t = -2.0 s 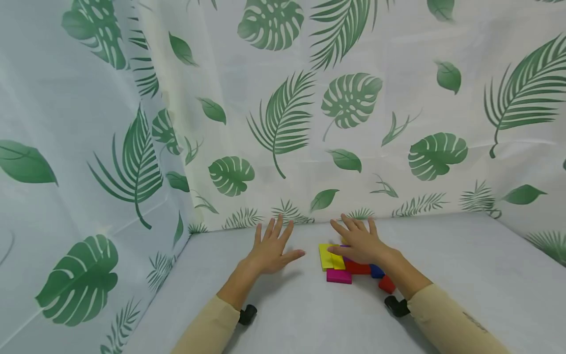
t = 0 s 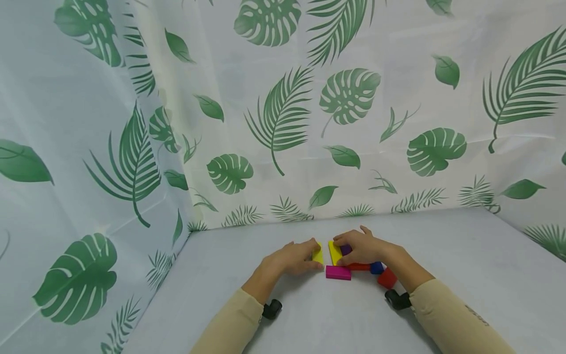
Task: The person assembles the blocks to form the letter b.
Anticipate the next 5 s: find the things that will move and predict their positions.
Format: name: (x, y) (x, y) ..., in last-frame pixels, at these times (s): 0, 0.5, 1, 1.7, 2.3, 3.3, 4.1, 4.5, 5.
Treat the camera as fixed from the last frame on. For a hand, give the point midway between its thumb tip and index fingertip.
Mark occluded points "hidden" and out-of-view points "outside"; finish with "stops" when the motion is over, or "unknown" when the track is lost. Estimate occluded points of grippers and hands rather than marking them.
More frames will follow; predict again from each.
yellow rectangular block: (318, 256) (318, 255) (317, 256) (307, 256) (296, 258) (284, 273) (288, 286) (288, 289) (289, 291)
yellow rectangular block: (335, 253) (335, 253) (336, 253) (333, 246) (333, 244) (315, 241) (303, 247) (302, 251) (300, 255)
left hand: (330, 259) (330, 259) (329, 260) (320, 259) (308, 260) (297, 276) (300, 291) (300, 295) (302, 296)
right hand: (343, 254) (344, 255) (344, 255) (341, 247) (340, 245) (323, 242) (310, 248) (310, 252) (307, 256)

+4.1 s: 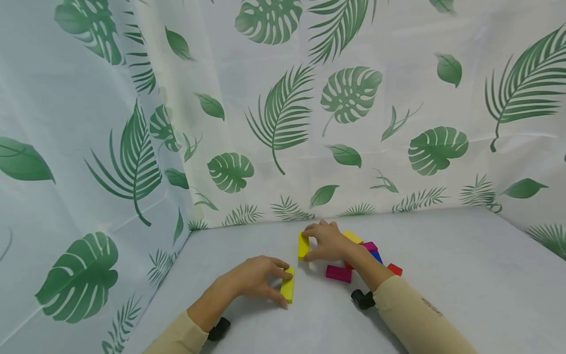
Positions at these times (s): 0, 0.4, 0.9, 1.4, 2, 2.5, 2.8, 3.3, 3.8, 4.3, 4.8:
yellow rectangular block: (288, 285) (289, 288) (290, 290) (291, 292) (292, 294) (294, 299) stops
yellow rectangular block: (303, 246) (303, 250) (300, 254) (298, 257) (296, 260) (296, 265) stops
left hand: (301, 290) (301, 294) (302, 295) (303, 297) (304, 299) (305, 304) stops
right hand: (311, 247) (310, 251) (308, 255) (306, 260) (305, 262) (305, 264) (305, 267) stops

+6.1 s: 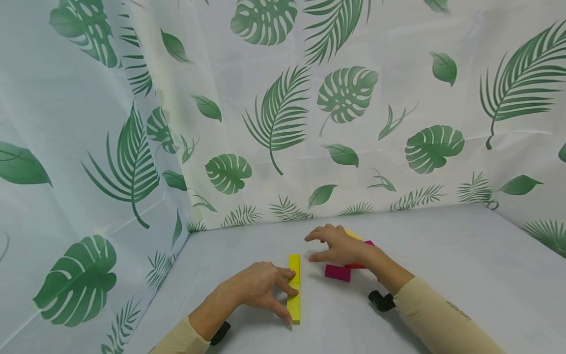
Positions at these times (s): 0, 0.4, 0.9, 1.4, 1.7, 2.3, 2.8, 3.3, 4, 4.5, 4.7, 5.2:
magenta rectangular block: (338, 272) (338, 272) (338, 272) (338, 272) (338, 273) (334, 271) (328, 270) (320, 268) (313, 252) (307, 246) (304, 245) (300, 241)
right hand: (316, 250) (324, 247) (327, 253) (335, 264) (336, 268) (333, 269) (328, 269) (329, 270) (322, 253) (314, 247) (311, 247) (308, 243)

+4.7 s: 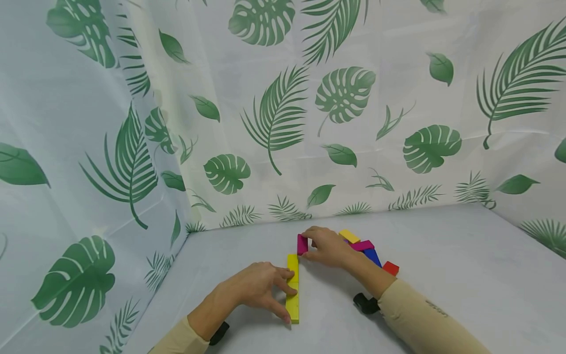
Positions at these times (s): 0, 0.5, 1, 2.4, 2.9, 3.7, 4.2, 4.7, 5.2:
right hand: (310, 246) (306, 243) (300, 243) (300, 244) (299, 246) (301, 248) (301, 249) (308, 234) (317, 227)

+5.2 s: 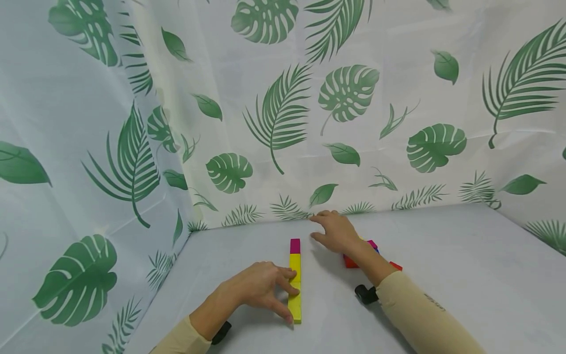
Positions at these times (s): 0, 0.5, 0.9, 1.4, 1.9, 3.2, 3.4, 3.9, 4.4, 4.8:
golden yellow block: hidden hidden hidden hidden hidden (346, 233) (346, 233) (344, 229) (342, 220) (334, 223)
right hand: (320, 227) (329, 224) (334, 224) (340, 225) (343, 227) (352, 233) (352, 234) (352, 225) (350, 219) (341, 219)

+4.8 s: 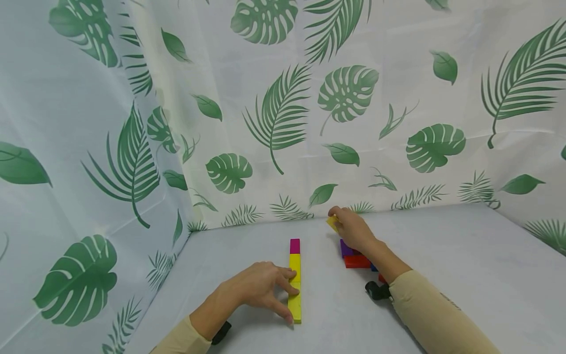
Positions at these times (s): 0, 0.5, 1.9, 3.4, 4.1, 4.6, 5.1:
golden yellow block: (333, 223) (324, 225) (295, 227) (293, 229) (294, 232) stops
right hand: (341, 219) (329, 222) (303, 223) (304, 225) (304, 229) (302, 233) (302, 234)

